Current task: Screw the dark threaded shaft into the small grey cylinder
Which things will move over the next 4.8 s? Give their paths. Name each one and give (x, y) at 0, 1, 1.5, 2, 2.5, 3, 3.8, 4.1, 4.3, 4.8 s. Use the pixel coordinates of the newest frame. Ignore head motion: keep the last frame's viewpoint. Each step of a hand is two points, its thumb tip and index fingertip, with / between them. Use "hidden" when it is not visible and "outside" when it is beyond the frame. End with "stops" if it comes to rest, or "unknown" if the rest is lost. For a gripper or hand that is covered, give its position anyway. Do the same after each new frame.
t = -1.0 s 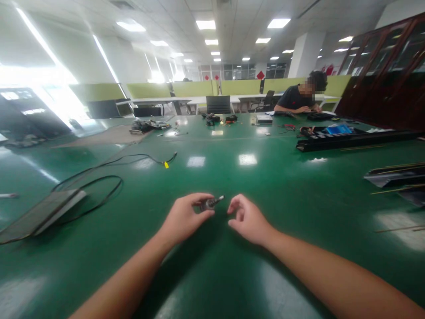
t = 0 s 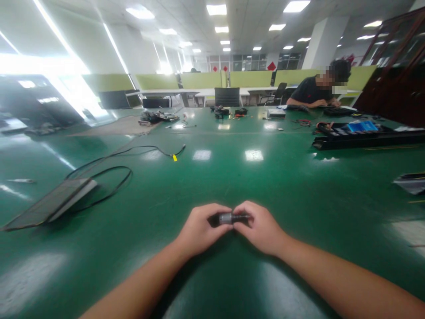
small grey cylinder with dark threaded shaft: (227, 218) (228, 218) (228, 219) (227, 218) (226, 217) (226, 216) (223, 213) stops
left hand: (232, 225)/(233, 214) (232, 226)/(234, 216) (232, 227)/(233, 215) (231, 226)/(232, 214) (230, 225)/(231, 213) (229, 224)/(231, 213) (226, 220)/(229, 210) (226, 219)/(227, 208) stops
right hand: (237, 223)/(233, 217) (236, 225)/(235, 222) (236, 225)/(235, 223) (236, 224)/(235, 222) (236, 221)/(235, 223) (236, 222)/(235, 222) (237, 218)/(236, 218) (238, 217)/(237, 218) stops

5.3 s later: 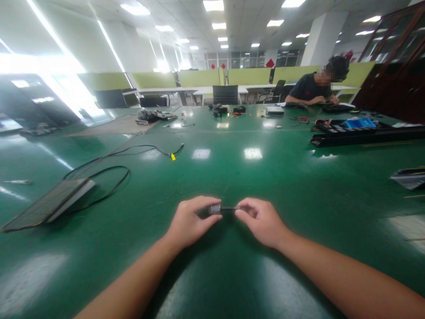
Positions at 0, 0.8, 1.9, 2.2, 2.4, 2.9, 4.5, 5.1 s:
small grey cylinder with dark threaded shaft: (216, 209) (216, 208) (129, 211) (113, 220) (92, 232) outside outside (119, 219)
left hand: (220, 216)/(222, 204) (219, 215)/(220, 203) (154, 213)/(149, 204) unknown
right hand: (238, 212)/(236, 213) (238, 212)/(236, 213) (236, 210)/(236, 227) (226, 231)/(229, 236) (225, 238)/(226, 237) (226, 257)/(216, 253) (230, 273)/(214, 261) (230, 278)/(214, 263)

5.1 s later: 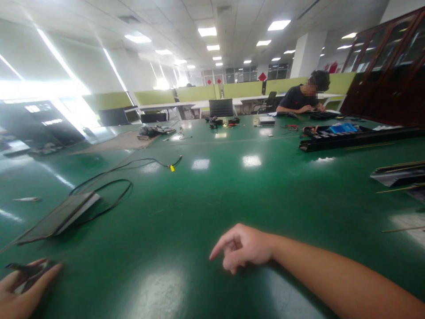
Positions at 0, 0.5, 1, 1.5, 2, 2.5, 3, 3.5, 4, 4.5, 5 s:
small grey cylinder with dark threaded shaft: (126, 224) (157, 207) (219, 221) (223, 224) stops
right hand: (222, 273)/(210, 262) (222, 262)/(216, 253) (234, 224)/(232, 204) (235, 229)/(230, 218) (234, 228)/(229, 223) stops

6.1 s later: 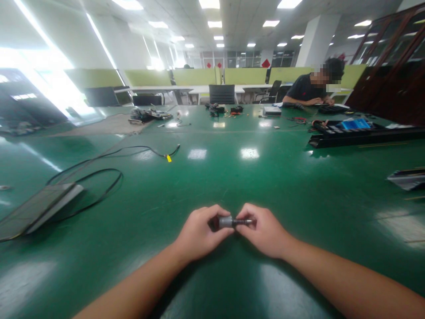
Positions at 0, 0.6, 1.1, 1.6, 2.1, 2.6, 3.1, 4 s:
small grey cylinder with dark threaded shaft: (227, 222) (227, 221) (225, 219) (224, 217) (223, 216) (222, 215) (221, 214) (220, 210)
left hand: (231, 229)/(229, 219) (231, 229)/(229, 218) (231, 227)/(228, 217) (229, 225)/(227, 215) (228, 224)/(226, 214) (228, 222)/(226, 212) (227, 221)/(225, 211) (224, 217)/(223, 208)
right hand: (239, 228)/(239, 226) (237, 227)/(238, 225) (238, 224)/(238, 224) (238, 221)/(238, 221) (238, 220)/(239, 219) (239, 219)/(239, 218) (239, 217)/(239, 216) (239, 214)/(240, 214)

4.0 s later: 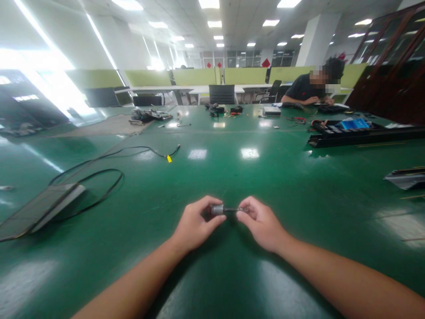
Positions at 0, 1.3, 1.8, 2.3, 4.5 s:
small grey cylinder with dark threaded shaft: (218, 210) (177, 188) (128, 216) outside hidden
left hand: (223, 217)/(222, 208) (183, 194)/(182, 187) unknown
right hand: (238, 214)/(238, 214) (247, 195)/(244, 208) (237, 207)/(237, 217) (228, 249)/(220, 243) (230, 252)/(218, 249)

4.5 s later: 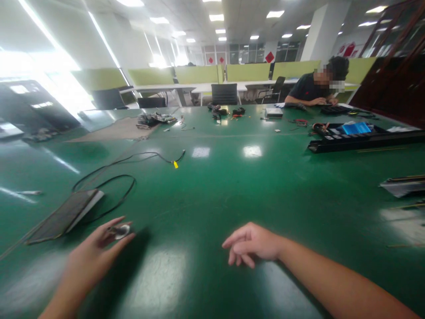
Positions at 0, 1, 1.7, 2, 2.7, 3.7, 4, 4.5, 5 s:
right hand: (234, 254)/(223, 250) (247, 225)/(243, 211) (243, 221)/(242, 218) (243, 221)/(243, 220) (243, 222)/(244, 220) (242, 221)/(245, 220) (242, 220)/(245, 219) (243, 218)/(245, 217) (243, 215)/(245, 215)

